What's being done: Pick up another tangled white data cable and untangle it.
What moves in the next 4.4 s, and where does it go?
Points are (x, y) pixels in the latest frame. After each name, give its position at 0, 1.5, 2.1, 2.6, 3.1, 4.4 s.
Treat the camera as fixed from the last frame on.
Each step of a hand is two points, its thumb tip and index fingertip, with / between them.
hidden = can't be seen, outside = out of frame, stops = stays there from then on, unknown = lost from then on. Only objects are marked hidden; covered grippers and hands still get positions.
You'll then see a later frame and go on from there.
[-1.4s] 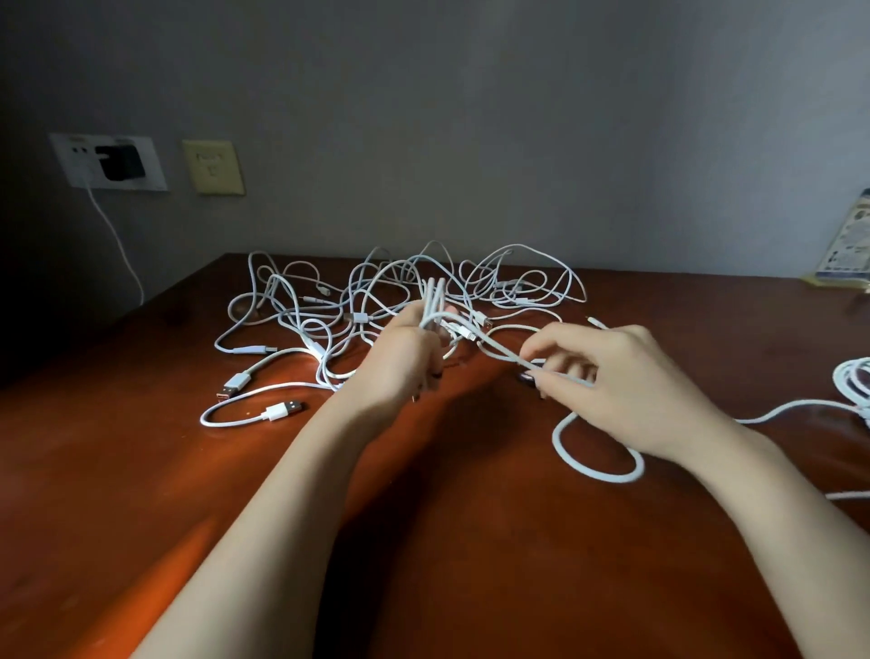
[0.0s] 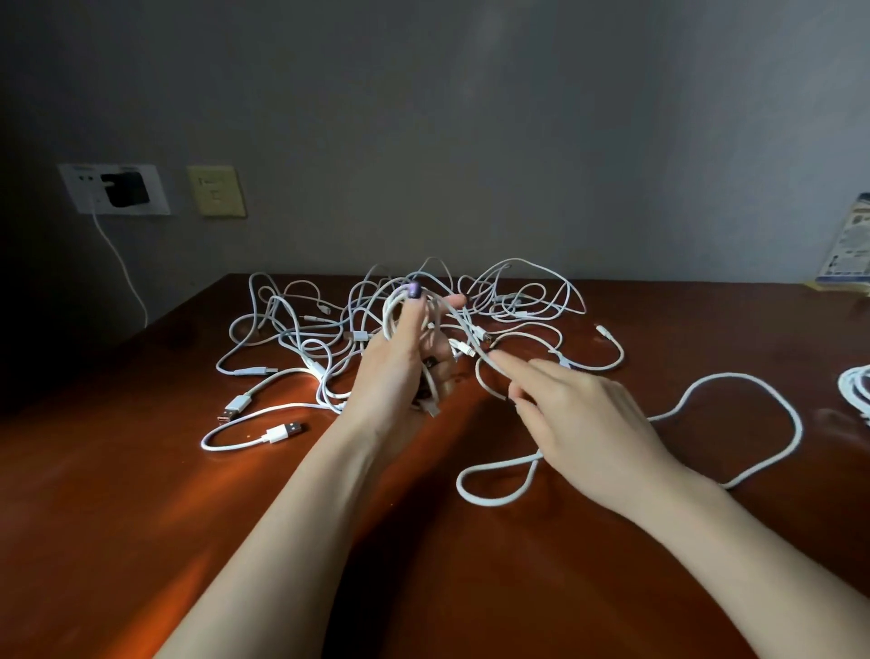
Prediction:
thick white data cable: (421, 319) (343, 321) (337, 320) (475, 386) (495, 415) (307, 328)
left hand: (426, 286)/(472, 301) (361, 309)/(366, 302) (361, 304)/(360, 275) (515, 331)/(538, 397) (523, 453)/(543, 442) (294, 303)/(331, 273)
right hand: (513, 397)/(477, 349) (492, 397)/(491, 413) (505, 405)/(494, 383) (514, 364)/(502, 366) (513, 372)/(523, 380) (524, 360)/(540, 421)

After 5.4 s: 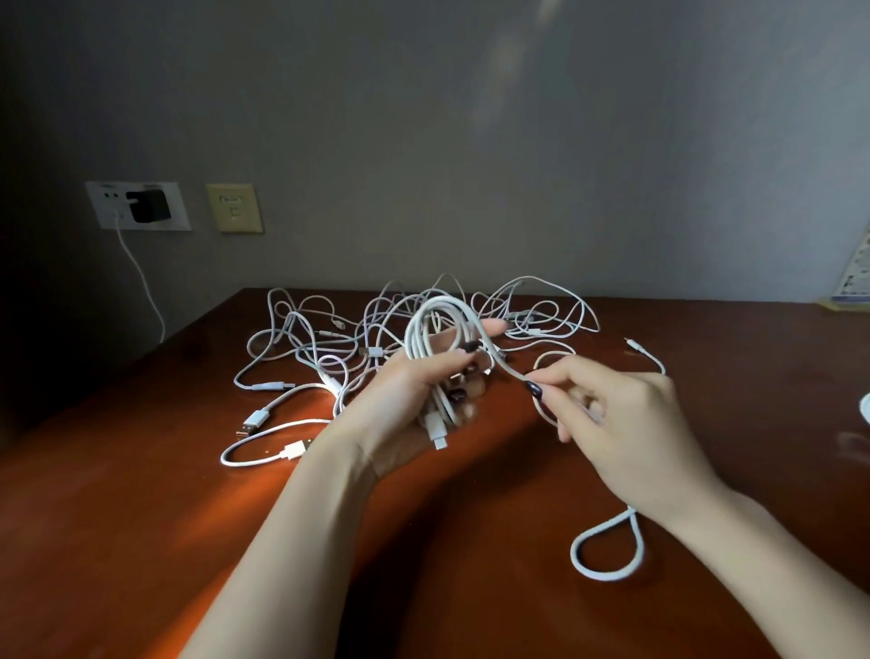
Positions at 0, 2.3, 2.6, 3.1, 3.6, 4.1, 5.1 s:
thick white data cable: (440, 351) (496, 415) (469, 386) (362, 353) (358, 352) (469, 371) (440, 343)
left hand: (479, 359)/(512, 331) (558, 435)/(540, 451) (502, 369)/(517, 402) (350, 310)/(384, 323) (361, 311)/(369, 338) (503, 336)/(532, 366) (475, 336)/(494, 344)
right hand: (540, 387)/(531, 390) (544, 378)/(548, 376) (567, 370)/(560, 375) (549, 404)/(548, 418) (505, 473)/(549, 449) (522, 381)/(500, 405) (492, 473)/(489, 416)

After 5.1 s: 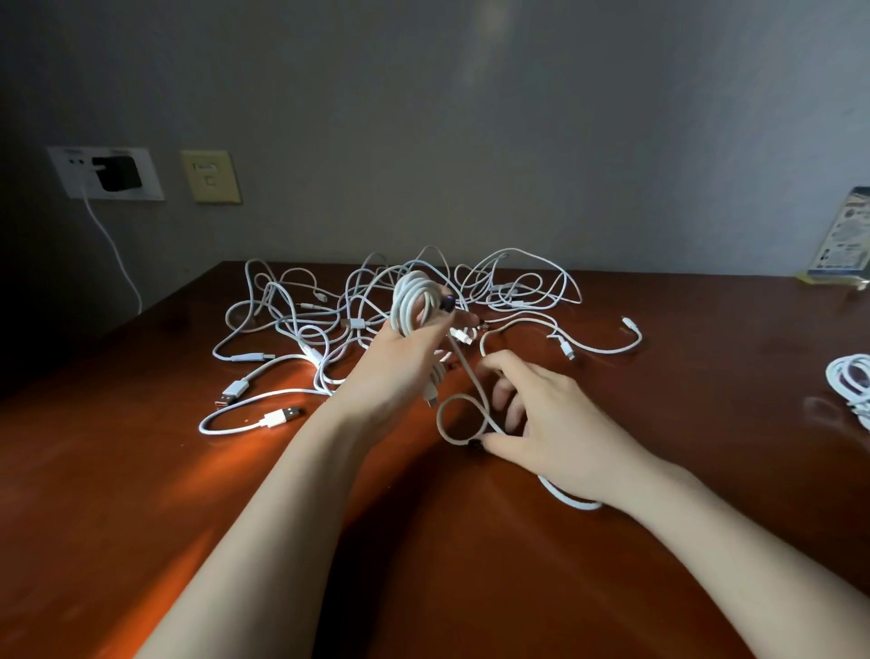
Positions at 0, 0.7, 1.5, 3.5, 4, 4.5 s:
thick white data cable: (419, 310) (265, 303) (348, 303) hidden (473, 369) (448, 338)
left hand: (454, 303)/(472, 310) (291, 294)/(294, 289) (379, 271)/(381, 285) unknown
right hand: (471, 438)/(468, 383) (479, 440)/(496, 462) (484, 401)/(459, 406) unknown

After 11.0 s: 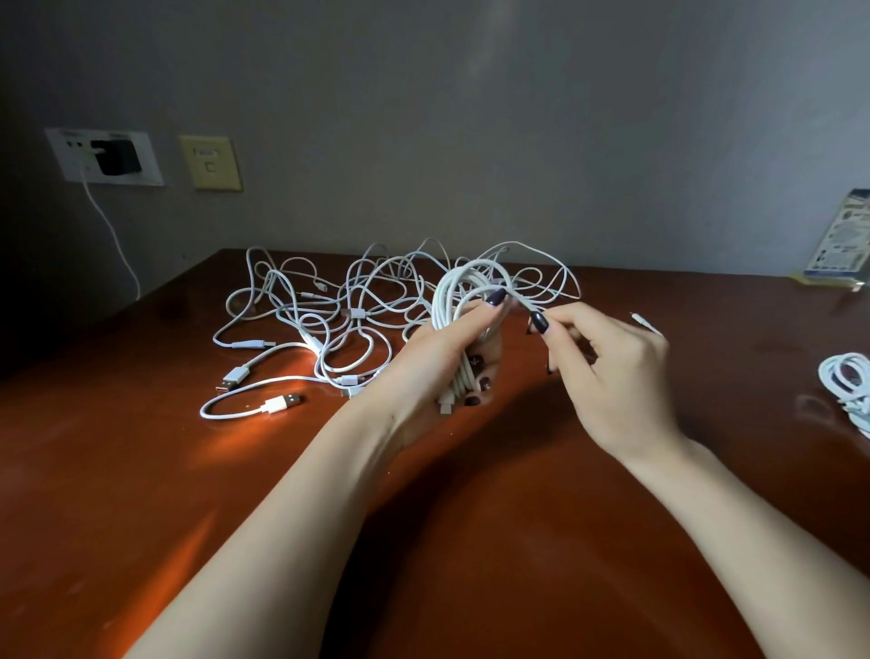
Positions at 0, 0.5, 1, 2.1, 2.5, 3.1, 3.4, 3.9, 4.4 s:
thick white data cable: (462, 319) (480, 340) (444, 315) (360, 309) (413, 337) (498, 381) (483, 378) (480, 355) (434, 325)
left hand: (484, 300)/(485, 318) (521, 339)/(529, 353) (492, 300)/(506, 292) (392, 277)/(392, 292) unknown
right hand: (547, 313)/(535, 323) (535, 301)/(534, 357) (515, 356)/(514, 346) (520, 335)/(522, 357) unknown

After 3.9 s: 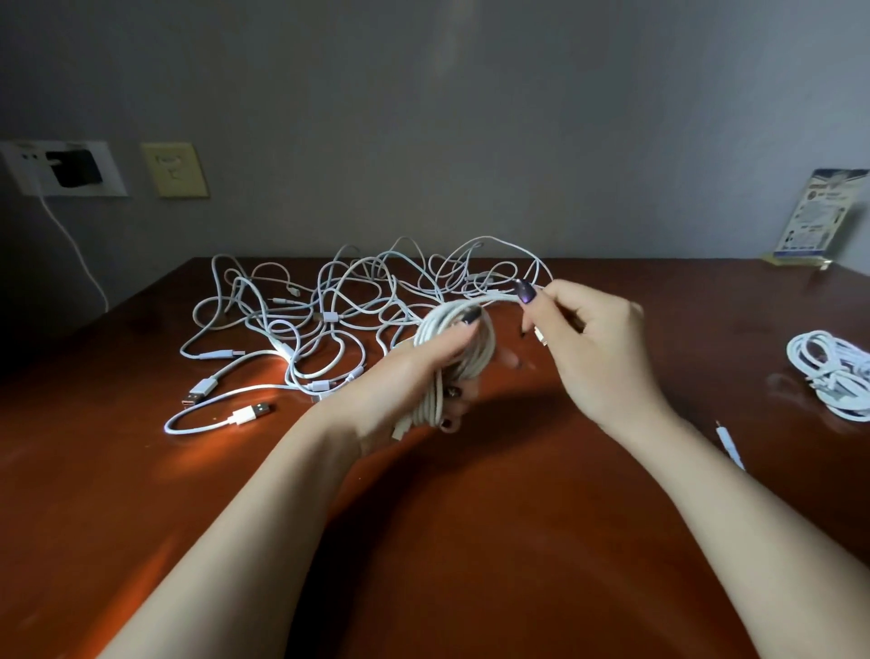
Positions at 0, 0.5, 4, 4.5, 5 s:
thick white data cable: (446, 353) (399, 326) (537, 433) (535, 408) (532, 381)
left hand: (489, 316)/(515, 364) (397, 268)/(455, 306) (524, 397)/(491, 436) unknown
right hand: (523, 287)/(526, 332) (451, 408)/(460, 387) unknown

